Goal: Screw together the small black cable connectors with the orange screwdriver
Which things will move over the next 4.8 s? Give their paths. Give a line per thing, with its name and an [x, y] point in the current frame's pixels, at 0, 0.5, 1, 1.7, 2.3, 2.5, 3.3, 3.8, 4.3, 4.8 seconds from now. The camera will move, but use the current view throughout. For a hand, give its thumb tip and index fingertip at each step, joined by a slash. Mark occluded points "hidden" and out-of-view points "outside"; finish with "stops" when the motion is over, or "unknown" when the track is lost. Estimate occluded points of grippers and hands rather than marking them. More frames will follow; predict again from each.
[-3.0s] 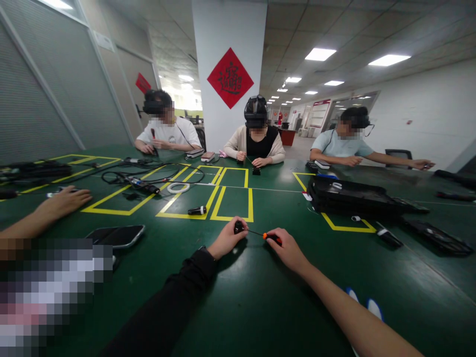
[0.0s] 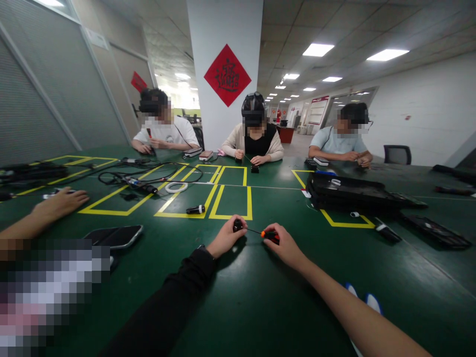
left hand: [246, 230]/[246, 225] [246, 230]/[246, 225] [247, 230]/[246, 224] [246, 225]/[245, 224] [237, 217]/[239, 219] [231, 212]/[239, 219] [247, 226]/[245, 225] stops

